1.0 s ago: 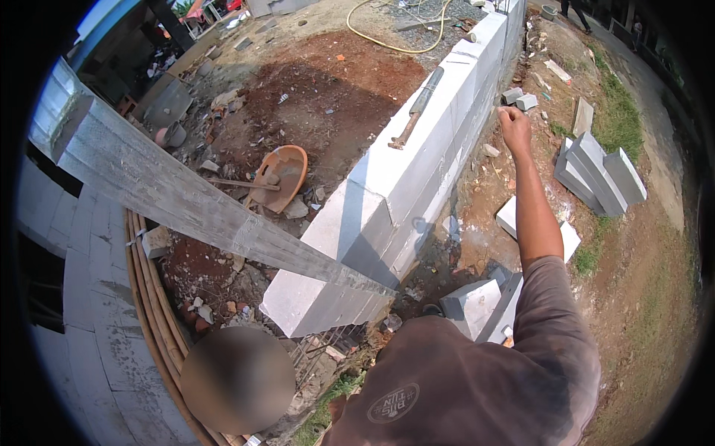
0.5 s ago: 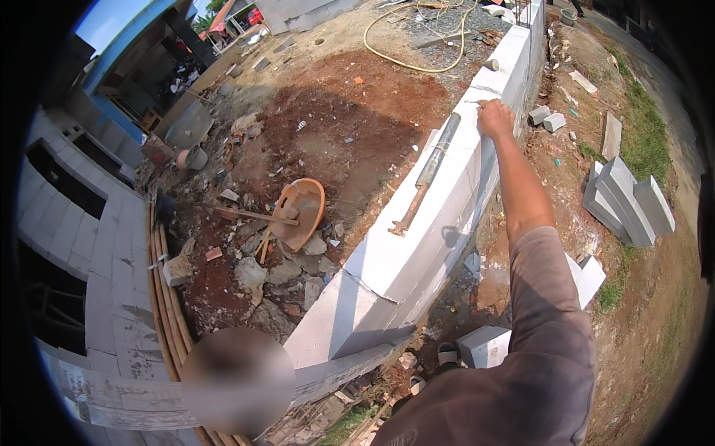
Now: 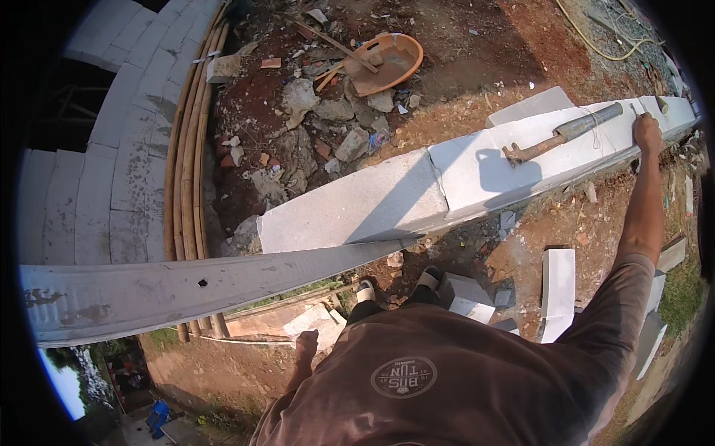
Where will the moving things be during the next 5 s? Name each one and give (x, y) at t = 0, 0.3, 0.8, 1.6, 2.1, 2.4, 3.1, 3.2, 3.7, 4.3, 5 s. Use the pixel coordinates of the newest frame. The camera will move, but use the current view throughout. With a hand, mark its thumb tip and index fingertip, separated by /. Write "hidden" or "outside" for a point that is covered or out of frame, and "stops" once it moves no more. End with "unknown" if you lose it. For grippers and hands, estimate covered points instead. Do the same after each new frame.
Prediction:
metal nail: (635, 110) (630, 82) hidden hidden (324, 244) (326, 245) hidden hidden hidden (316, 220) (297, 216)
hatchet with wooden handle: hidden hidden hidden hidden hidden hidden (444, 371) (444, 371) (444, 371) (468, 373) (433, 172)
left hand: (314, 332)/(315, 338) (293, 311)/(297, 310) (293, 190)/(307, 184) (319, 222)/(329, 225) (325, 230)/(334, 232) (325, 232)/(334, 234) (318, 211)/(330, 204) (320, 205)/(331, 197) (296, 180)/(306, 170) (330, 205)/(339, 202) (330, 210)/(341, 204)
right hand: (641, 115)/(645, 115) (635, 94)/(634, 86) (316, 184)/(313, 152) (325, 274)/(344, 226) (317, 280)/(325, 236) (321, 277)/(329, 234) (504, 297)/(506, 290) (498, 324)/(497, 321) (440, 370)/(439, 374) (453, 369)/(455, 368) (472, 241)/(486, 217)

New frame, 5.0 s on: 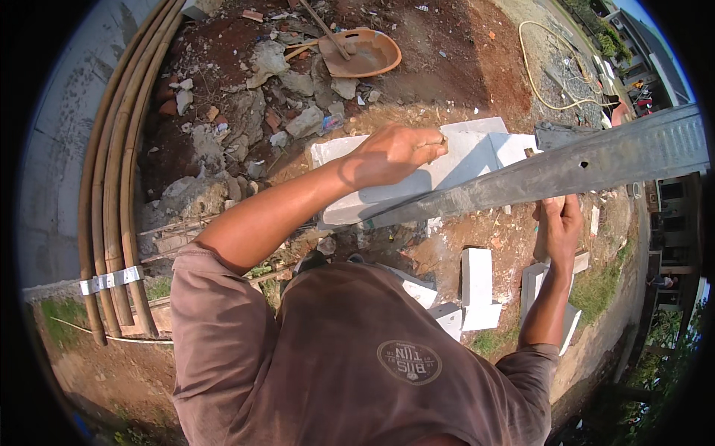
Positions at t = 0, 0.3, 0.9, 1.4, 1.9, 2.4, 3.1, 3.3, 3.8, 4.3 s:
metal nail: (433, 143) (433, 143) (428, 148) (432, 159) stops
hatchet with wooden handle: (555, 148) (537, 135) (483, 145) (552, 107) (473, 145) (480, 146) (497, 132) (465, 150) (459, 157) (488, 134)
left hand: (442, 151)/(434, 151) (442, 149)/(430, 147) (440, 154)/(431, 149) (416, 151)/(415, 127) (398, 166)/(388, 131) stops
right hand: (548, 195)/(547, 184) (535, 176)/(535, 166) (512, 173)/(513, 161) (526, 164)/(527, 150) (499, 170)/(505, 162) (506, 168)/(502, 162) (503, 168)/(502, 161) (499, 174)/(499, 170) (490, 175)/(493, 170) (489, 173)/(493, 166)

